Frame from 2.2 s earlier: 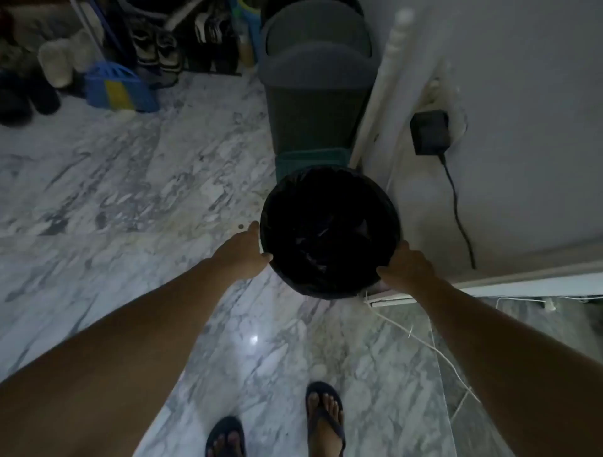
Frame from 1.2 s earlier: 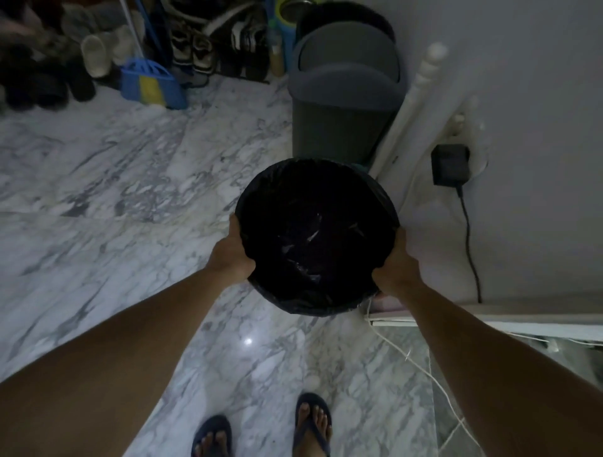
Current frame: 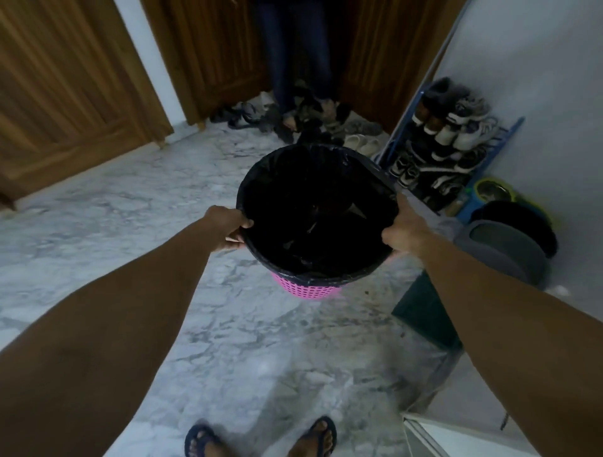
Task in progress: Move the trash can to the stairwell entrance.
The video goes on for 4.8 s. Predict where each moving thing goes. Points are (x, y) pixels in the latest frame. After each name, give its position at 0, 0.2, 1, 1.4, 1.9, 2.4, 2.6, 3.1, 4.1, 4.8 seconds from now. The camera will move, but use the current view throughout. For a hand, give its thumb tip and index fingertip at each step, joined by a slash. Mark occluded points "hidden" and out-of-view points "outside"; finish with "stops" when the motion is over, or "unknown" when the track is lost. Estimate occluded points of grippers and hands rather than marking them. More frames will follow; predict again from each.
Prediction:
pink trash can with black liner: (317, 220) (271, 211) (21, 235) outside outside outside outside outside outside outside
left hand: (250, 230)/(248, 228) (185, 234)/(182, 232) outside outside outside outside outside unknown
right hand: (384, 235)/(390, 199) (323, 217)/(335, 197) (19, 197)/(10, 167) outside outside outside outside outside outside outside

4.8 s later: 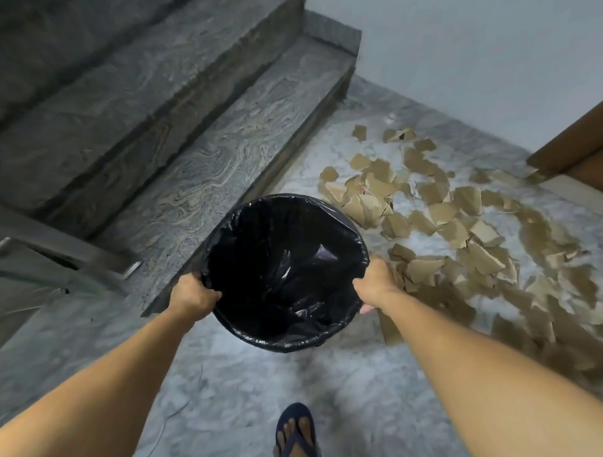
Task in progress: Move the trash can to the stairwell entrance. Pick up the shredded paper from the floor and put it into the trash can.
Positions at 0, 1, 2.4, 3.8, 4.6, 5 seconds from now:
pink trash can with black liner: (285, 272) (275, 264) stops
handful of cardboard scraps with PICO print: hidden hidden (384, 307) (416, 299) (412, 298) (413, 307)
handful of brown and white cardboard scraps: hidden hidden (508, 376) (448, 334) (450, 324) (447, 327)
left hand: (219, 293)/(212, 290) (332, 332)/(299, 307) (407, 329)/(389, 311) (418, 312)/(408, 285) (411, 307)/(408, 279) (417, 316)/(409, 294)
right hand: (361, 282)/(360, 274) (434, 324)/(439, 302) (496, 378)/(512, 373) (442, 333)/(456, 318) (445, 332)/(449, 307) (448, 336)/(456, 309)

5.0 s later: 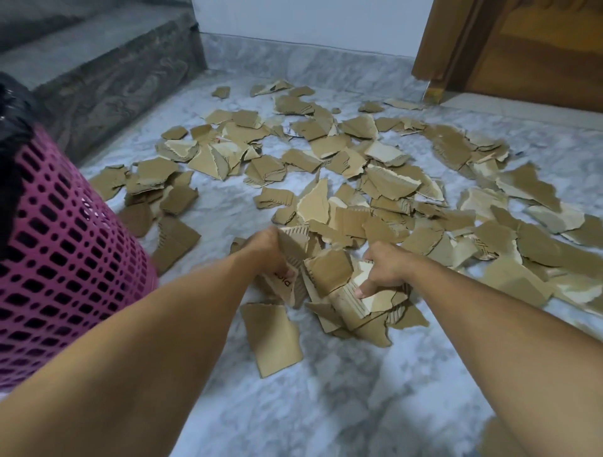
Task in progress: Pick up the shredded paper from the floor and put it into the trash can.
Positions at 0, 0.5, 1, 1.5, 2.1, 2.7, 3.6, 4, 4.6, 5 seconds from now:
handful of cardboard scraps with PICO print: (287, 262) (243, 236) outside outside outside hidden hidden hidden hidden hidden
handful of brown and white cardboard scraps: (358, 287) (369, 241) (248, 26) outside outside hidden hidden hidden hidden hidden
handful of printed cardboard scraps: hidden hidden hidden hidden (247, 288) (247, 288) (262, 260) (260, 263) (274, 217) (310, 237)
handful of torn cardboard scraps: hidden hidden hidden hidden hidden (331, 185) (310, 210) (310, 212) (368, 177) (387, 202)
left hand: (295, 275)/(280, 245) (248, 232)/(261, 211) outside outside outside (169, 119)/(157, 126) (259, 293)/(251, 236) (251, 276)/(240, 257) (277, 206)/(270, 212) (320, 234)/(295, 208)
right hand: (354, 297)/(366, 255) (372, 240)/(379, 203) (235, 19)/(298, 2) outside outside (278, 133)/(291, 134) (324, 243)/(313, 197) (319, 221)/(310, 206) (358, 179)/(364, 173) (382, 198)/(384, 173)

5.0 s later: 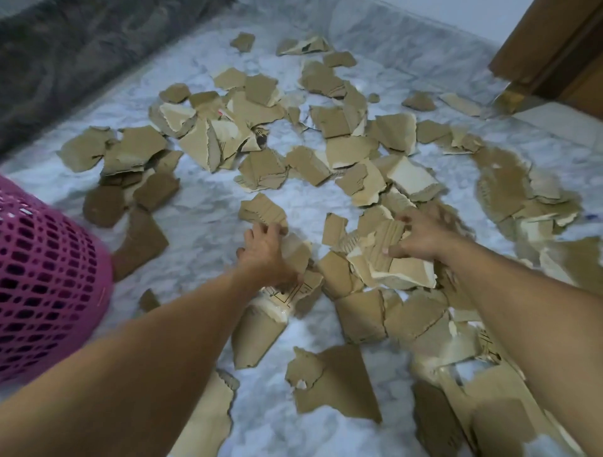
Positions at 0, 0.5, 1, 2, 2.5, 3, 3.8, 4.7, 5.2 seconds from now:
handful of printed cardboard scraps: (287, 273) (292, 282) (263, 267) outside hidden hidden hidden hidden hidden
handful of torn cardboard scraps: (391, 253) (387, 253) (357, 248) outside outside hidden hidden hidden hidden
handful of brown cardboard scraps: hidden hidden hidden (194, 395) (194, 395) (194, 395) (214, 375) (219, 335) (245, 254)
handful of corrugated cardboard scraps: hidden hidden hidden hidden hidden hidden (365, 268) (370, 253) (368, 237)
left hand: (299, 275)/(281, 233) (298, 282)/(283, 257) (260, 275)/(254, 252) unknown
right hand: (383, 252)/(400, 213) (368, 266)/(389, 223) (338, 270)/(351, 219) outside outside (194, 237)/(205, 215) (323, 400)/(309, 341) (321, 244)/(329, 250) (341, 264)/(375, 204)

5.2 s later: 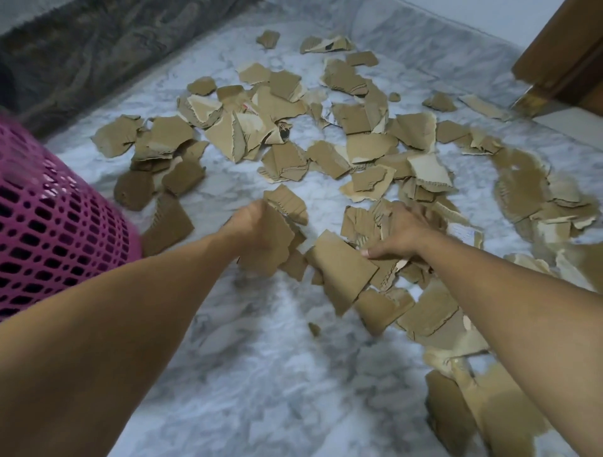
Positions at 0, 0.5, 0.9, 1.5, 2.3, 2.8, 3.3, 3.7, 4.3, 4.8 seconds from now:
handful of brown cardboard scraps: (269, 240) (289, 229) (289, 222) (347, 287) (250, 201) outside outside hidden hidden hidden
handful of corrugated cardboard scraps: (386, 231) (410, 242) (410, 257) (420, 270) (388, 182) outside outside outside hidden hidden
handful of brown cardboard scraps: hidden hidden hidden hidden hidden hidden hidden hidden (362, 280) (368, 268)
left hand: (272, 237)/(271, 222) (292, 230)/(292, 200) (288, 226)/(286, 207) (353, 289)/(342, 259) (255, 188)/(261, 156) outside outside outside (268, 202)/(249, 176) (344, 278)/(341, 241)
right hand: (359, 255)/(394, 200) (394, 237)/(440, 196) (387, 248)/(407, 232) (402, 257)/(413, 236) (353, 167)/(371, 132) outside outside outside (363, 204)/(370, 199) (397, 303)/(409, 259)

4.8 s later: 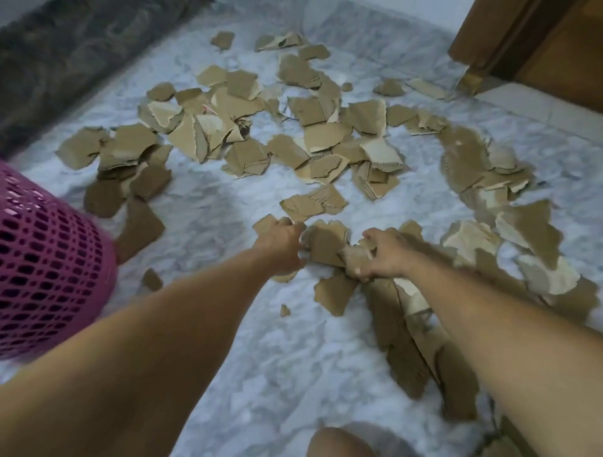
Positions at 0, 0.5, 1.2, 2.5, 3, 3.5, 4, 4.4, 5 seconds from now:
pink trash can with black liner: (49, 264) (49, 264) (49, 264) (49, 264) (49, 264) (49, 264) (49, 264) outside outside
handful of brown cardboard scraps: (323, 245) (332, 237) (318, 198) (268, 201) (81, 122) outside outside hidden hidden
handful of brown and white cardboard scraps: (379, 168) (379, 168) (374, 165) (343, 192) (227, 125) outside outside outside outside
left hand: (306, 257)/(302, 225) (323, 245)/(316, 215) (317, 194)/(294, 176) (263, 210)/(259, 198) (79, 140)/(67, 125) outside outside outside outside
right hand: (354, 274)/(366, 235) (369, 257)/(363, 242) (369, 173)/(379, 166) (345, 195)/(349, 180) (227, 137)/(242, 110) outside outside outside outside

